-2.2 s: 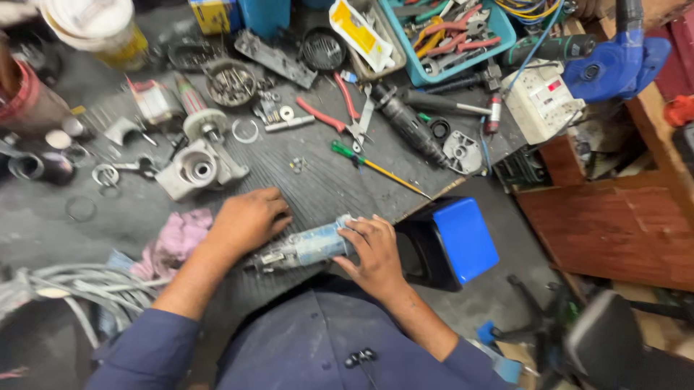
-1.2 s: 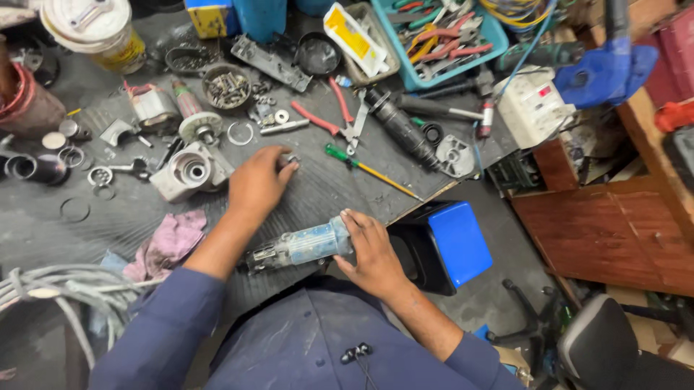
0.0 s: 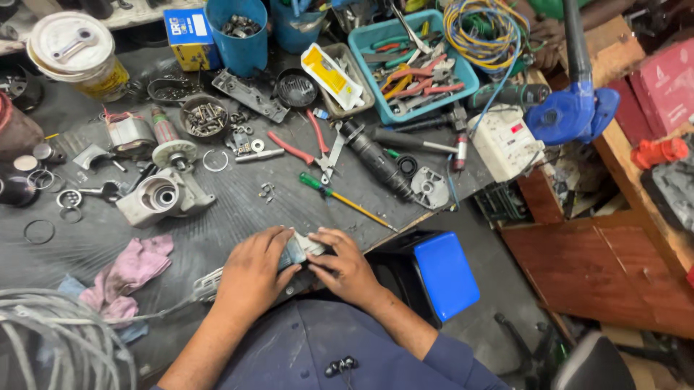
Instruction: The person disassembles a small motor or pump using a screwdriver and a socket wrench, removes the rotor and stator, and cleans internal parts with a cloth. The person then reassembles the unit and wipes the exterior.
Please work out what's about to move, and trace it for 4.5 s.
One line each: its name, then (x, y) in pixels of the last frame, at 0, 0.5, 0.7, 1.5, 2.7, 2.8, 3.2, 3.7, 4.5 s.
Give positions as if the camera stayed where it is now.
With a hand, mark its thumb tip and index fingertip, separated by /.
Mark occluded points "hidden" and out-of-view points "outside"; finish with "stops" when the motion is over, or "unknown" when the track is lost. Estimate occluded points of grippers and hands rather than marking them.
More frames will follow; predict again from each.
blue and silver angle grinder: (271, 260) (270, 262) (271, 262) (265, 268) (247, 281) (237, 282) (236, 279) (254, 264) (215, 291)
long black-handled screwdriver: hidden hidden hidden hidden hidden hidden hidden outside (519, 221)
left hand: (297, 272)/(287, 230) (308, 261)/(295, 225) (312, 258)/(298, 223) (310, 260)/(294, 228) (289, 276)/(273, 236) (279, 279)/(263, 240) (279, 274)/(262, 231) (267, 286)/(269, 233) (261, 303)/(261, 250)
right hand: (313, 271)/(311, 257) (336, 215)/(338, 205) (423, 164)/(405, 184) (405, 160)/(405, 190) outside outside outside outside (494, 233)/(510, 211)

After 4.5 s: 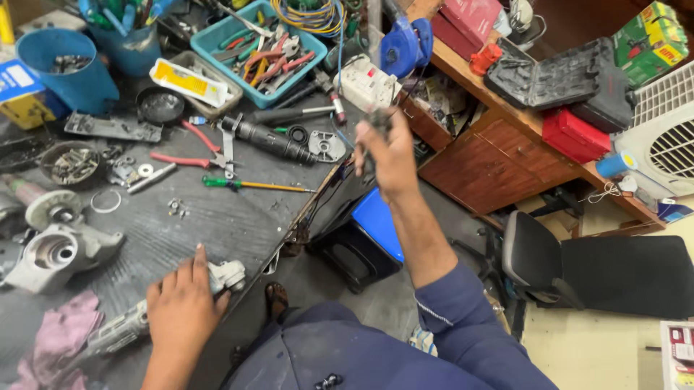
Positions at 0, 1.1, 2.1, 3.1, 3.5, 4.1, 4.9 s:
blue and silver angle grinder: (171, 304) (170, 293) (166, 290) (169, 285) (171, 281) (163, 285) (157, 286)
long black-handled screwdriver: (375, 108) (428, 54) (343, 177) (289, 242) (289, 242) (290, 232) (288, 231)
left hand: (223, 296)/(198, 248) (222, 273)/(204, 237) (222, 267)/(202, 237) (224, 274)/(191, 232) (224, 274)/(190, 233) (215, 281)/(191, 242) (209, 284)/(180, 262)
right hand: (363, 124)/(368, 107) (436, 67)/(422, 62) (350, 191)/(348, 163) (321, 239)/(303, 231) (320, 236)/(302, 230) (306, 212)/(301, 232) (305, 209)/(302, 220)

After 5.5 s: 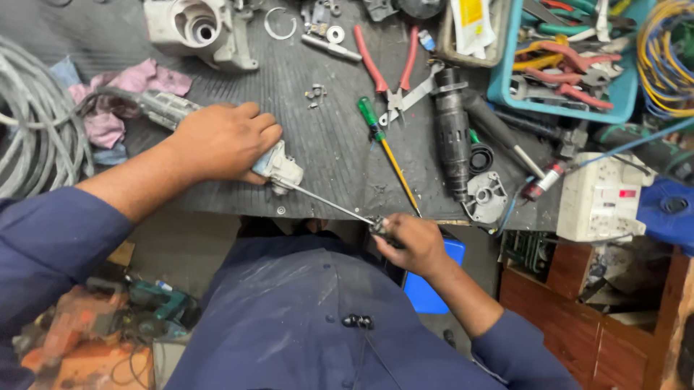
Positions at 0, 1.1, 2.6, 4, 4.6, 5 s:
blue and silver angle grinder: (222, 136) (225, 150) (227, 157) stops
long black-handled screwdriver: (356, 216) (349, 235) (350, 238) (347, 228) (349, 230) (354, 238)
left hand: (260, 184)/(261, 140) (265, 199)/(275, 156) (268, 204)/(279, 160) (272, 206)/(288, 156) (302, 221)/(305, 214) (328, 205)/(333, 215)
right hand: (381, 233)/(390, 220) (382, 254)/(377, 229) (390, 238)/(366, 243) (376, 258)/(369, 238) (379, 253)/(376, 238) (375, 264)/(389, 240)

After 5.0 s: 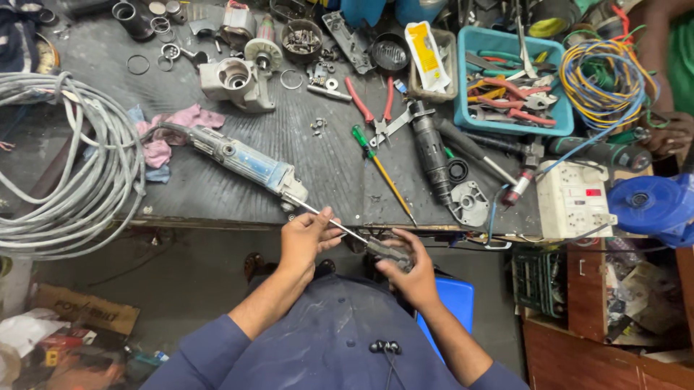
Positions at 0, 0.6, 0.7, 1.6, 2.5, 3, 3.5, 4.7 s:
long black-handled screwdriver: (356, 235) (352, 239) (353, 236) (355, 241) (353, 241) (378, 227) (364, 244) (359, 253)
left hand: (332, 200)/(336, 213) (326, 203)/(337, 202) (324, 203)/(336, 201) (331, 210)/(331, 193) (277, 199)/(288, 190) (280, 199)/(282, 191) (281, 206)/(285, 198) (285, 197)/(299, 154)
right hand: (376, 264)/(387, 240) (382, 263)/(377, 250) (380, 271)/(387, 248) (384, 254)/(375, 247) (377, 272)/(372, 246) (385, 262)/(385, 242) (358, 272)/(362, 256) (353, 296)/(356, 267)

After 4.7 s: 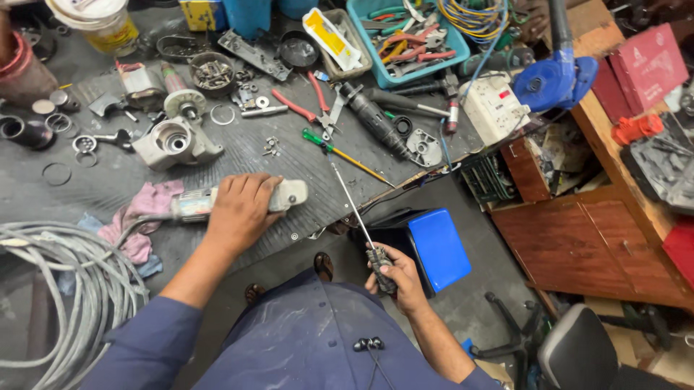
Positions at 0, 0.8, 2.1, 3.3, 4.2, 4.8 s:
blue and silver angle grinder: (241, 200) (245, 197) (245, 198) (241, 204) (260, 203) (255, 202)
long black-handled screwdriver: (365, 233) (357, 229) (355, 216) (356, 227) stops
left hand: (284, 221)/(279, 179) (288, 210)/(278, 175) (285, 214)/(281, 175) (276, 226)/(279, 187) (279, 215)/(293, 185) (274, 218)/(288, 188)
right hand: (381, 268)/(368, 245) (384, 244)/(379, 227) (381, 224)/(373, 211) (384, 217)/(373, 237) (383, 228)/(371, 222) (383, 226)/(369, 222)

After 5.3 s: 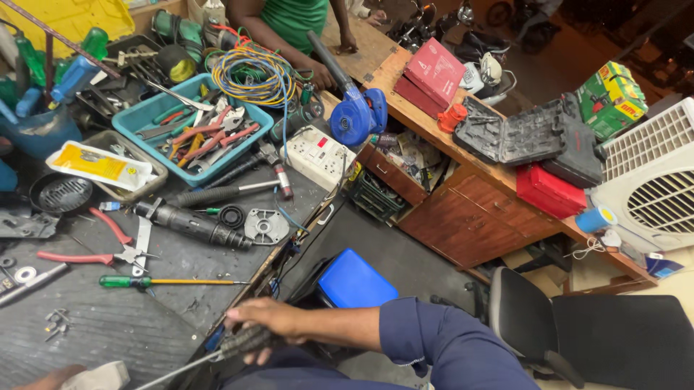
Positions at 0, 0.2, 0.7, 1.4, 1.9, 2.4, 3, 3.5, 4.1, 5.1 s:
blue and silver angle grinder: (87, 381) (86, 384) (82, 385) outside outside (62, 386) (35, 388) outside outside outside
long black-handled screwdriver: (206, 359) (208, 361) (200, 346) (204, 363) (199, 358) (195, 353) (191, 340) (191, 340) (195, 356) (203, 365)
left hand: (104, 389)/(109, 347) (100, 388)/(104, 348) (111, 371)/(111, 332) outside/(113, 372) outside/(120, 381) (123, 389)/(117, 371) (107, 386)/(105, 365) (95, 383)/(86, 371) (119, 367)/(141, 351) (137, 386)/(137, 368)
right hand: (233, 325)/(229, 324) (235, 353)/(231, 339) (245, 300)/(234, 322) (249, 350)/(229, 335) (242, 357)/(231, 333) (246, 352)/(230, 330) (240, 350)/(226, 318) (240, 335)/(233, 319) (245, 345)/(226, 320) (253, 340)/(242, 337)

